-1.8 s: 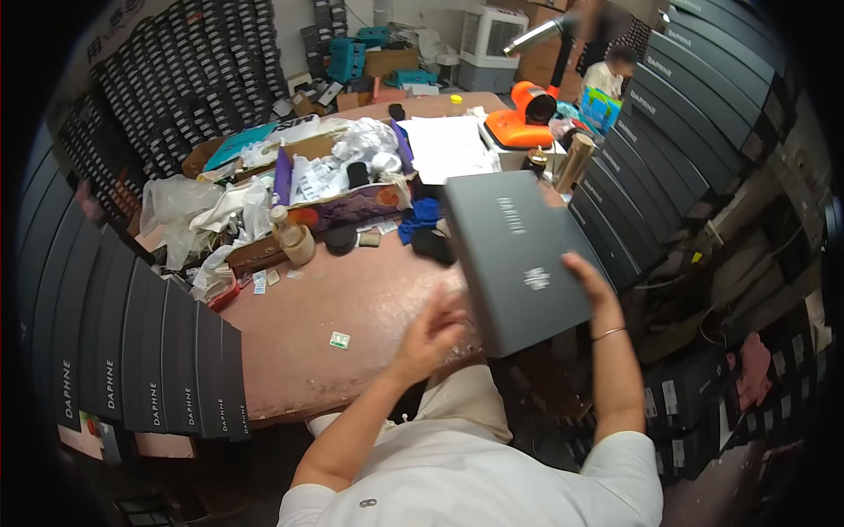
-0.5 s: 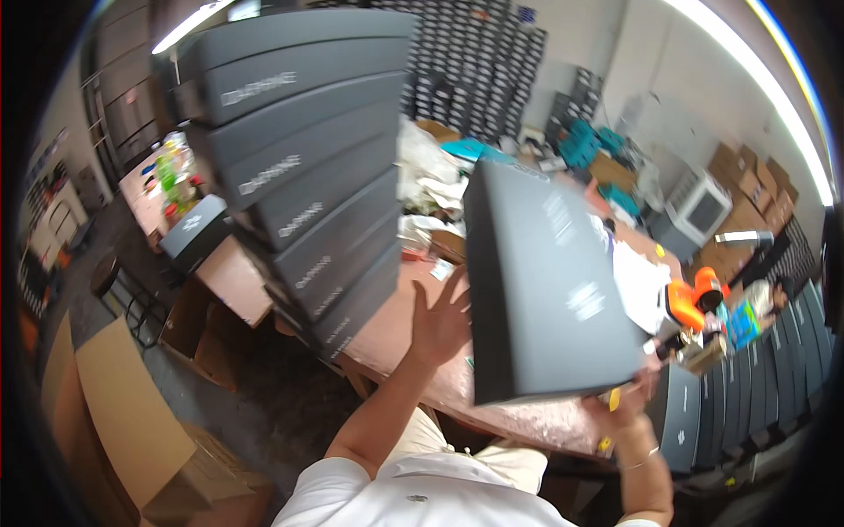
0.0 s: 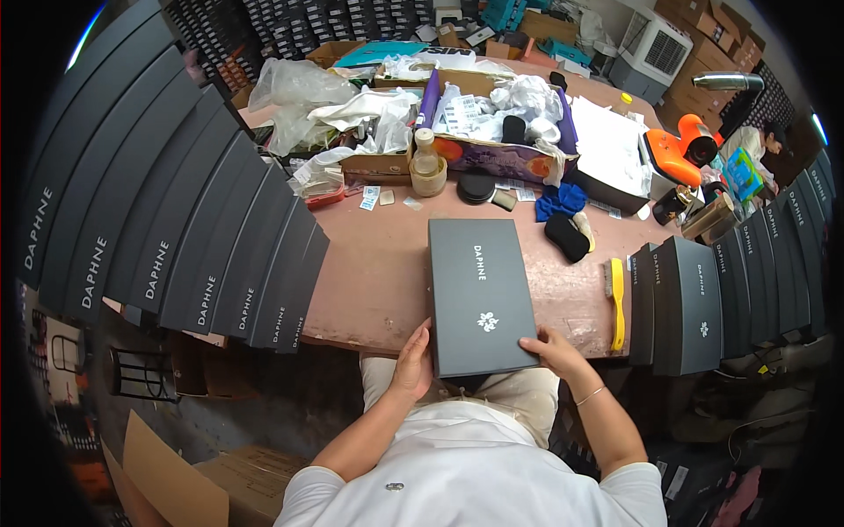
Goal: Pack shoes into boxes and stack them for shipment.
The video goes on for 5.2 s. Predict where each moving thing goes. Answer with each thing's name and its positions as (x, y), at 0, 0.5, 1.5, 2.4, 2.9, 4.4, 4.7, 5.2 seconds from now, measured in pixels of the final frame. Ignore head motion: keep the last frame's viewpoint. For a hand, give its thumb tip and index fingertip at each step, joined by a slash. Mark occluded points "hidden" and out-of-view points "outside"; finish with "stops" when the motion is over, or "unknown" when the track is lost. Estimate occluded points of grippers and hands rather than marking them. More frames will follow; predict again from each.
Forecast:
dark gray DAPHNE shoebox lid: (480, 295) (392, 292) (396, 282) stops
black pointed high-heel shoe: hidden (494, 289) (518, 283) (394, 292) (440, 323) (434, 307) (454, 315) (433, 324)
white translucent shoe bag: hidden (491, 291) (517, 283) (394, 290) (427, 343) (372, 280) stops
white toe-shaped cardboard insert: hidden hidden hidden hidden hidden (429, 289) (431, 299) (435, 315)
left hand: (424, 328)/(439, 317) (382, 318)/(358, 273) (481, 305)/(481, 283) (371, 322)/(401, 314) (403, 356)/(410, 334) (399, 288)/(436, 297) (426, 302)/(455, 299) (398, 304)/(430, 305)
right hand: (523, 337)/(520, 336) (420, 375)/(419, 343) (549, 274)/(544, 257) (439, 290)/(447, 292) (492, 339)/(484, 269) (496, 288)/(504, 268) (451, 308)/(452, 303) (457, 335)/(457, 331)

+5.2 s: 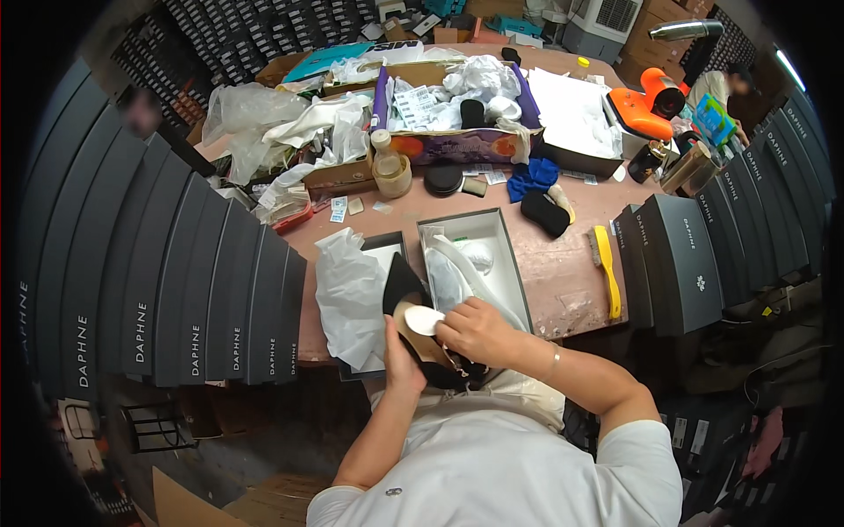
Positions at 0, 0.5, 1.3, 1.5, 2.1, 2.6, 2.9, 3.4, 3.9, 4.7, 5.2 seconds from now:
black pointed high-heel shoe: (423, 329) (441, 328) (422, 352) (420, 362) (405, 346) (418, 339) (428, 339) (420, 338) (413, 339) (414, 333) (412, 322)
white toe-shaped cardboard insert: (423, 320) (458, 278) (458, 278) (458, 278) (459, 260) (418, 334) (418, 330) (413, 336) (444, 297) (409, 322) hidden
crumpled white paper wad: (476, 257) (476, 257) (476, 257) (476, 257) (476, 257) (476, 257) (476, 257) (476, 257) (476, 257) (471, 248) (407, 316)
left hand: (384, 315)/(417, 309) (400, 329)/(424, 307) (375, 320)/(396, 318) (382, 322)/(400, 320) (362, 332)/(407, 323) (364, 322)/(410, 314) (385, 326)/(426, 319) (383, 324)/(420, 317) (381, 325)/(421, 315) (406, 330)/(431, 330) (381, 311)/(420, 305)
right hand: (449, 337)/(448, 333) (408, 334)/(412, 319) (375, 368)/(397, 355) (411, 406)/(398, 359) (470, 302)/(457, 285) (440, 361)/(429, 351) (430, 353)/(428, 347) (435, 353)/(430, 346) (462, 317)/(465, 310) (474, 257)/(469, 246) (423, 332)/(417, 303)

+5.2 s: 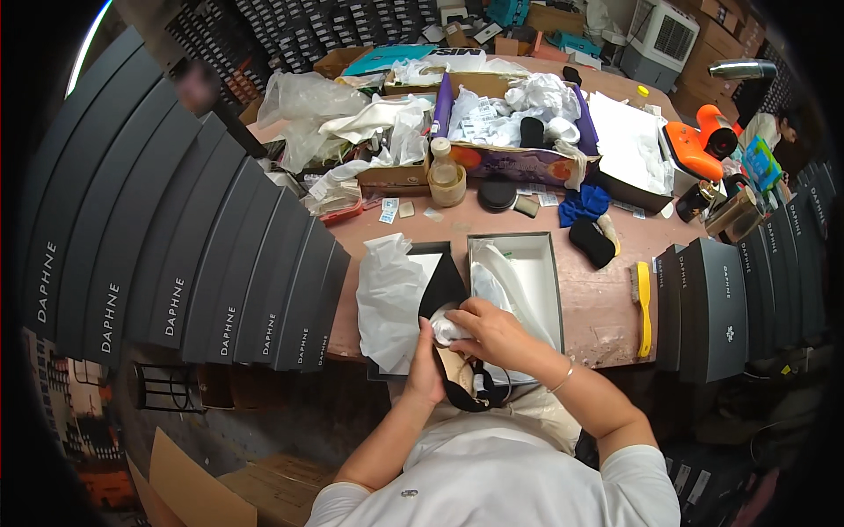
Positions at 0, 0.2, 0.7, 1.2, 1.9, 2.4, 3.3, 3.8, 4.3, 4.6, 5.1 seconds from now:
black pointed high-heel shoe: (454, 336) (445, 339) (531, 298) (509, 283) (502, 279) (519, 289) (418, 285) stops
black pointed high-heel shoe: hidden hidden hidden hidden hidden hidden (499, 311) (460, 324) (497, 331) (536, 343) (590, 286)
white translucent shoe bag: (504, 292) (504, 292) (504, 292) (504, 292) (504, 292) (504, 292) (499, 310) (461, 325) (452, 349) (469, 337) (519, 315)
crumpled white paper wad: (447, 327) (441, 321) (523, 289) (507, 301) (508, 301) (515, 290) (412, 277) stops
left hand: (421, 318)/(460, 317) (425, 328)/(450, 330) (433, 256)/(419, 222) (387, 129)/(391, 124) (379, 119)/(379, 114) (440, 205)/(439, 176) (500, 387)/(454, 329) (428, 310)/(439, 295) (385, 307)/(417, 292) (415, 301)/(423, 292) (532, 370)/(538, 328)
right hand: (460, 344)/(458, 316) (445, 340)/(449, 318) (515, 297)/(528, 248) (497, 312)/(512, 269) (498, 312)/(514, 267) (504, 297)/(521, 254) (495, 328)/(511, 335) (498, 342)/(498, 336) (519, 330)/(508, 308) (566, 350)/(560, 330) (598, 339)/(617, 321)

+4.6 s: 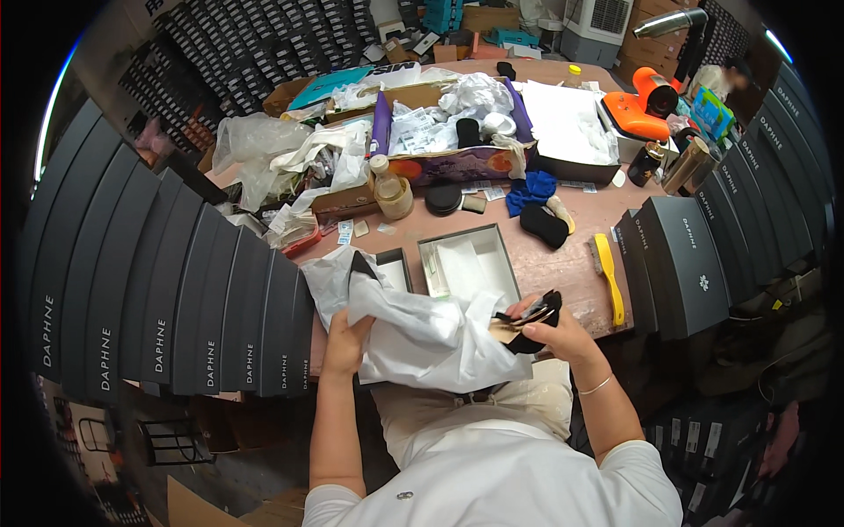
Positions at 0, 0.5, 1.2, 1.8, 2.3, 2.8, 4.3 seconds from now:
black pointed high-heel shoe: (494, 329) (536, 264) (417, 339) (404, 338) (417, 343) (419, 367) (429, 353)
white translucent shoe bag: (429, 336) (466, 301) stops
white toe-shaped cardboard insert: hidden hidden (411, 323) (478, 295) (491, 291) (491, 291) (423, 336)
crumpled white paper wad: hidden (522, 249) (472, 308) (473, 304) (473, 304) (473, 304) (476, 296)
left hand: (373, 312)/(379, 302) (502, 358)/(501, 316) (373, 326)/(422, 322) (365, 323)/(409, 319) (386, 337)/(413, 325) (392, 318)/(397, 304) (434, 354)/(450, 347)
right hand: (525, 330)/(516, 313) (555, 313)/(571, 292) (478, 317)/(478, 301) (489, 307)/(487, 300) (381, 343)/(391, 336) (387, 361)/(392, 354) (482, 305)/(476, 280)

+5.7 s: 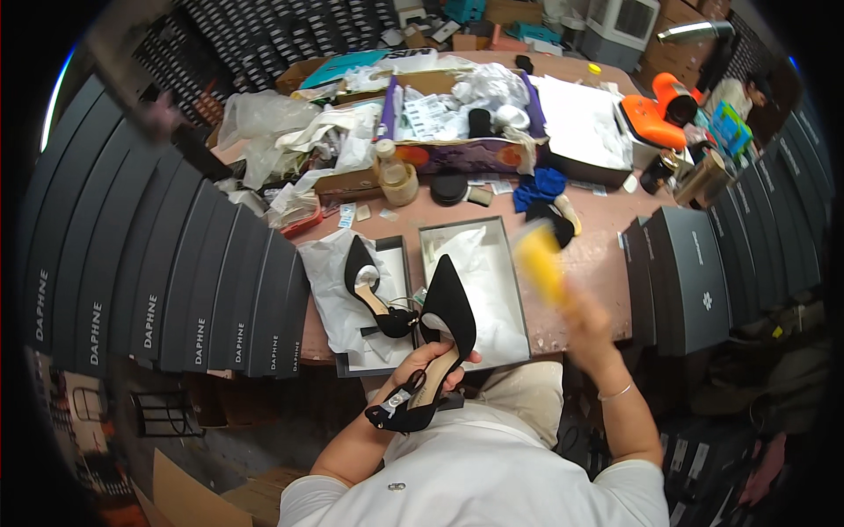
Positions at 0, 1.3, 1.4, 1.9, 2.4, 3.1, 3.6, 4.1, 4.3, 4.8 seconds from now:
black pointed high-heel shoe: (371, 290) (356, 289) (358, 286) (347, 273) (388, 339) (388, 356) (395, 353) (374, 304) stops
black pointed high-heel shoe: (435, 345) (446, 315) (447, 303) (488, 250) (458, 319) (457, 338) (455, 337) (453, 315) (409, 344) (510, 309)
crumpled white paper wad: (367, 277) (364, 276) (367, 276) (339, 253) hidden hidden hidden (404, 308) hidden hidden
crumpled white paper wad: (437, 325) (442, 296) (444, 286) hidden hidden hidden hidden hidden (380, 317) hidden
yellow-handled shoe brush: (547, 273) (575, 266) stops
left hand: (443, 343)/(474, 351) (416, 326)/(430, 317) (413, 324)/(431, 312) (350, 292)/(358, 274) (398, 344)/(417, 331) (372, 318)/(413, 324) (380, 320)/(417, 322) (369, 307)/(414, 306) (354, 309)/(384, 309) (436, 263)/(430, 242)
right hand: (562, 309)/(565, 278) (468, 340)/(442, 325) (467, 328)/(441, 314) (479, 286)/(483, 270) (469, 314)/(452, 322) (465, 296)/(437, 304) (461, 302)/(436, 312) (439, 339)/(432, 324) (480, 344)/(469, 317) (517, 392)/(503, 341)

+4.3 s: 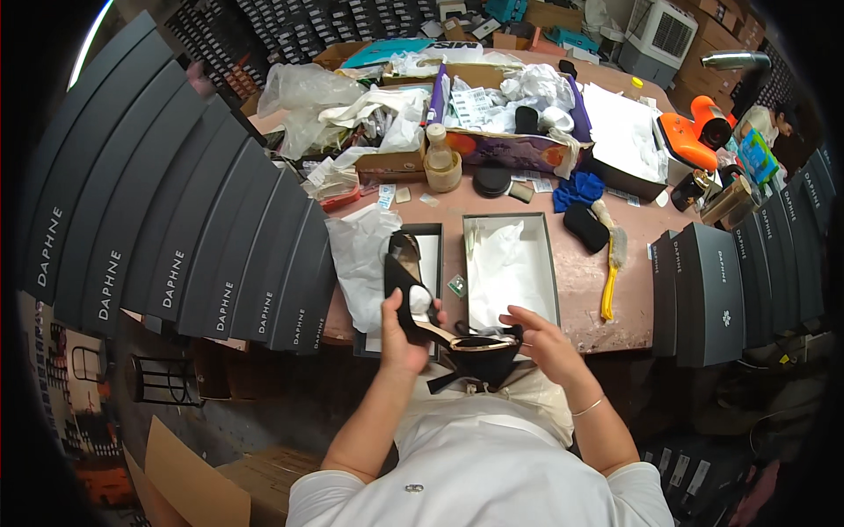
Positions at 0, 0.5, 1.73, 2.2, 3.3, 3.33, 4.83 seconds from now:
black pointed high-heel shoe: (406, 263) (406, 263) (406, 263) (406, 263) (421, 302) (424, 317) (451, 350)
black pointed high-heel shoe: (446, 329) (550, 303) (517, 360) (533, 279) hidden hidden hidden
white translucent shoe bag: (363, 263) (363, 263) (363, 263) (363, 263) (363, 263) (363, 263) (401, 309)
white translucent shoe bag: (501, 277) (501, 277) (495, 314) (554, 279) (620, 294) stops
crumpled white paper wad: hidden hidden (410, 308) (410, 308) (412, 325) (412, 339) hidden
left hand: (392, 289)/(422, 292) (479, 251)/(472, 231) (468, 304)/(481, 280) (540, 373)/(577, 359) (429, 291)/(433, 289) (436, 308)/(440, 304) (405, 308)/(408, 297)
right hand: (518, 335)/(506, 309) (551, 384)/(539, 334) (558, 372)/(514, 355) (543, 319)/(537, 299) (530, 353)/(518, 304) (518, 352)/(496, 309) (505, 364)/(450, 360)

